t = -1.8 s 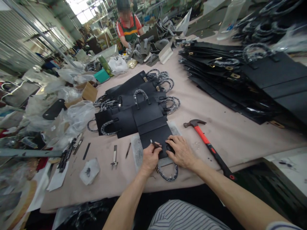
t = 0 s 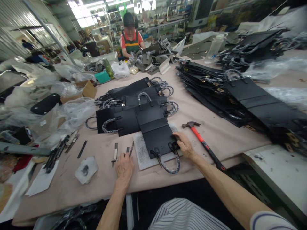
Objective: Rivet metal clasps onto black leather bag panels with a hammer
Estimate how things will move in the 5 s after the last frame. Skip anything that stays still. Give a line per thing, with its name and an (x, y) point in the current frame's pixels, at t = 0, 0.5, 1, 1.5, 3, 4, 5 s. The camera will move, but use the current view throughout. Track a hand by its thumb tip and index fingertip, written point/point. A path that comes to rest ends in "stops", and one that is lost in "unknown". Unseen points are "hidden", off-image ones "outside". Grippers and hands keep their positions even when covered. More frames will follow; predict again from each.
thin metal punch rod: (131, 149) (131, 149) (131, 149) (131, 149) (137, 150) (140, 152) (140, 152)
left hand: (129, 157)/(129, 157) (130, 156)/(130, 154) (132, 152)/(130, 153) (129, 154)/(129, 156) (140, 151)/(139, 150) (145, 151)/(143, 152) (147, 151)/(144, 152)
right hand: (179, 141)/(173, 135) (182, 141)/(180, 140) (180, 142)/(178, 143) stops

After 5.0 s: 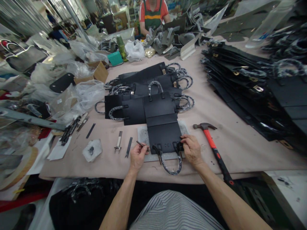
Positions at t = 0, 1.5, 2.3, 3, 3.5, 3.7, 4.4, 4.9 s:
thin metal punch rod: (142, 145) (142, 146) (142, 145) (142, 145) (142, 146) (142, 146) (140, 143) (161, 139)
left hand: (148, 146)/(146, 146) (147, 146)/(146, 146) (147, 146)/(146, 146) (147, 146)/(146, 146) (147, 146)/(146, 146) (147, 146)/(146, 146) (143, 142)/(143, 142) (165, 139)/(164, 140)

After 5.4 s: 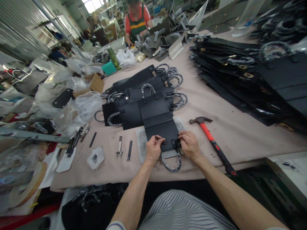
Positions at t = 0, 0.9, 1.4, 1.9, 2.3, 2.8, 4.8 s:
black leather bag panel with handles: (158, 121) (157, 122) (157, 122) (157, 122) (157, 122) (157, 122) (184, 97)
claw hammer with red and black handle: (212, 141) (212, 141) (206, 135) (210, 146) (188, 150) (210, 140) (209, 145)
left hand: (161, 139)/(161, 140) (163, 142)/(166, 142) stops
right hand: (182, 140)/(179, 140) (210, 143)/(211, 139) (197, 137)/(202, 144) (195, 145)/(200, 150) (190, 150)/(196, 154) (206, 140)/(208, 145) (225, 91)/(224, 92)

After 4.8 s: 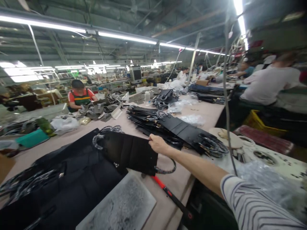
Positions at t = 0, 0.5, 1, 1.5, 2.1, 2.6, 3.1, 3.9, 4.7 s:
black leather bag panel with handles: (130, 152) (150, 139) (168, 129) (168, 129) (168, 129) (168, 129) (168, 129) hidden hidden
black leather bag panel with clasp: (82, 188) (82, 188) (82, 188) (96, 187) (94, 166) (108, 189) stops

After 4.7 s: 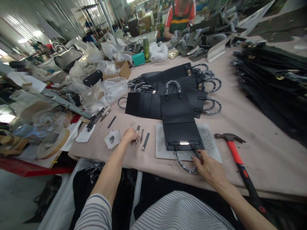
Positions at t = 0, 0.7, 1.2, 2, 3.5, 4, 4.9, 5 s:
silver pronged punch tool: (137, 134) (159, 136) (157, 138) (159, 138) (160, 137) stops
left hand: (139, 136)/(138, 135) (164, 139)/(163, 137) (164, 141)/(163, 140) (166, 141)/(165, 141) (166, 141)/(165, 140) stops
right hand: (195, 156)/(197, 153) (195, 157)/(197, 153) (195, 157)/(198, 154) (178, 153)/(174, 148) stops

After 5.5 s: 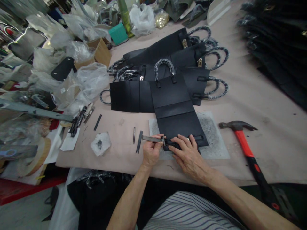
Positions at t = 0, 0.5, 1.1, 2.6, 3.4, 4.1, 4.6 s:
claw hammer with red and black handle: (249, 155) (249, 155) (249, 155) (249, 155) (235, 152) (217, 149) (252, 138)
silver pronged punch tool: (154, 139) (155, 140) (156, 142) (163, 140) (168, 138) (170, 139) (170, 140)
left hand: (162, 141)/(161, 139) (163, 142)/(162, 140) (165, 144)/(163, 142) (167, 144)/(169, 141) (168, 144)/(171, 143) (169, 145)/(173, 145) (168, 144)/(172, 139)
right hand: (176, 154)/(168, 148) (177, 154)/(168, 149) (176, 154)/(167, 148) (216, 131)/(214, 128) unknown

